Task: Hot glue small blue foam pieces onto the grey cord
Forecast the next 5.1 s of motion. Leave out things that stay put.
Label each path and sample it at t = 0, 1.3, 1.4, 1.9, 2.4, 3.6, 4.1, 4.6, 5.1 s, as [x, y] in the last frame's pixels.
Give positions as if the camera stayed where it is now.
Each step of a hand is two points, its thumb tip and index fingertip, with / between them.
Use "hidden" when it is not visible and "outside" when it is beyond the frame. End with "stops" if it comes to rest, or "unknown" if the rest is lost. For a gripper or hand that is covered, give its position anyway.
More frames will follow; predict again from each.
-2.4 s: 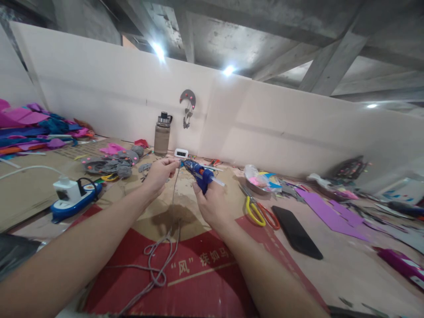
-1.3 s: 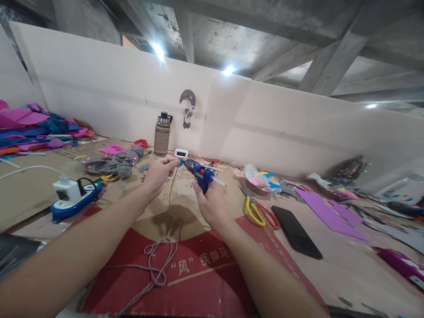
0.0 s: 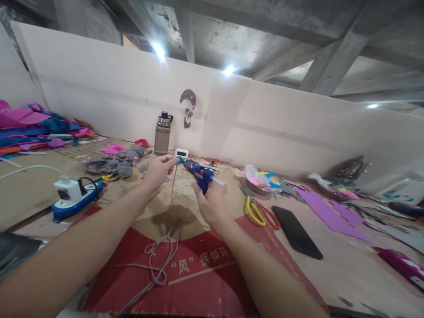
blue hot glue gun: [200, 173] [227, 189] stops
small blue foam piece: [180, 160] [191, 172] [192, 173] [195, 173] [195, 174] [198, 178] [194, 175] [195, 176] [199, 177]
left hand: [180, 159]/[180, 161] [188, 171]/[190, 171] [189, 173]/[190, 172] [195, 172]/[195, 173] [195, 173]/[195, 173] [200, 179]/[200, 177] [196, 173]/[194, 174] [197, 175]/[196, 176] [198, 174]/[201, 178]
right hand: [196, 182]/[194, 180] [191, 176]/[196, 173] [193, 176]/[196, 175] [200, 173]/[199, 176] [200, 173]/[199, 178] [201, 175]/[200, 178] [200, 177]/[199, 180] [201, 175]/[202, 177] [205, 176]/[204, 180]

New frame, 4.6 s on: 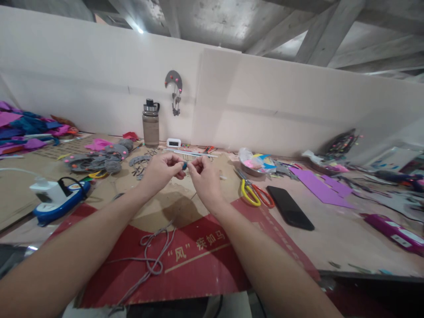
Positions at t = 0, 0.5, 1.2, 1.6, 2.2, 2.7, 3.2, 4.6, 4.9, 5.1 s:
blue hot glue gun: [216, 175] [216, 175] [216, 175] [216, 175] [216, 175] [216, 175] [216, 175] [205, 172] [207, 162] [208, 154]
grey cord: [156, 245] [156, 245] [157, 245] [157, 245] [157, 245] [157, 246] [159, 254] [161, 251] stops
small blue foam piece: [185, 165] [189, 166] [187, 171] [184, 168] [188, 169] [183, 165] [165, 151] [169, 153] [166, 152] [164, 152]
left hand: [186, 164]/[186, 165] [187, 162]/[191, 167] [185, 172]/[190, 170] [183, 168]/[184, 170] [188, 170]/[190, 170] [183, 164]/[183, 167] [165, 148]/[164, 150] [168, 151]/[168, 153] [165, 151]/[164, 154] [163, 150]/[162, 153]
right hand: [191, 163]/[192, 165] [195, 165]/[194, 168] [191, 171]/[189, 172] [190, 169]/[189, 165] [192, 167]/[192, 172] [190, 168]/[188, 169] [187, 169]/[187, 174] [206, 178]/[209, 179] unknown

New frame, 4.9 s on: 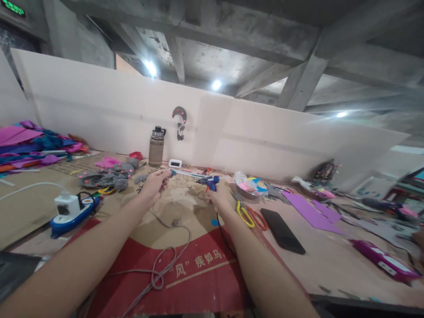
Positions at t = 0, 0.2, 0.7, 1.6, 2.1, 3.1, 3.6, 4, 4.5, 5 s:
blue hot glue gun: [207, 183] [209, 176] [213, 167] [193, 180] stops

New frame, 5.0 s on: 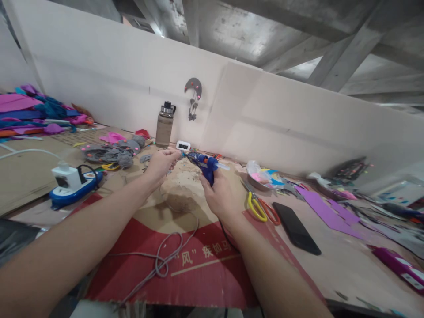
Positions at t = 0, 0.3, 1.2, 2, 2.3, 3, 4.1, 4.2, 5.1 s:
blue hot glue gun: [206, 164] [206, 164] [206, 164] [220, 163] [214, 180] [231, 184] stops
small blue foam piece: [184, 154] [184, 154] [183, 153] [184, 153] [188, 156] [198, 161] [199, 164] [199, 164] [202, 168]
left hand: [182, 154]/[180, 158] [182, 153]/[180, 158] [182, 153]/[180, 158] [184, 153]/[183, 153] [187, 156]/[188, 156] [195, 160]/[195, 162] [198, 162]/[197, 164] [199, 162]/[197, 164] [202, 165]/[200, 168]
right hand: [203, 175]/[204, 169] [203, 175]/[203, 168] [203, 175]/[204, 169] [215, 168]/[214, 168] [218, 177]/[223, 181] [202, 165]/[203, 168] [202, 165]/[202, 170] [203, 165]/[202, 167] [206, 168]/[205, 170]

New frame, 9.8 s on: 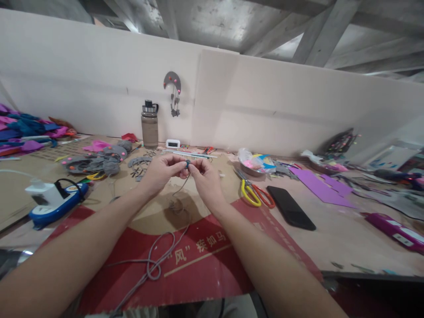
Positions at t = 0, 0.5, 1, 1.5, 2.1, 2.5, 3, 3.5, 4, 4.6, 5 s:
blue hot glue gun: [214, 176] [214, 176] [202, 175] [204, 165] [195, 154] [190, 156] stops
small blue foam piece: [187, 163] [182, 162] [168, 149] [167, 150] [168, 150] stops
left hand: [187, 164]/[188, 164] [181, 160]/[181, 162] [167, 149]/[166, 149] [165, 149]/[166, 152] [167, 151]/[166, 154] [167, 150]/[165, 154] [169, 151]/[168, 154] [169, 151]/[168, 154] [168, 150]/[167, 154] [167, 149]/[166, 152] [169, 152]/[168, 155]
right hand: [192, 164]/[190, 166] [184, 172]/[185, 167] [205, 169]/[209, 171] [208, 172]/[209, 172] [193, 168]/[194, 163] [190, 171]/[191, 161] [190, 171]/[190, 160] [191, 171]/[191, 161] stops

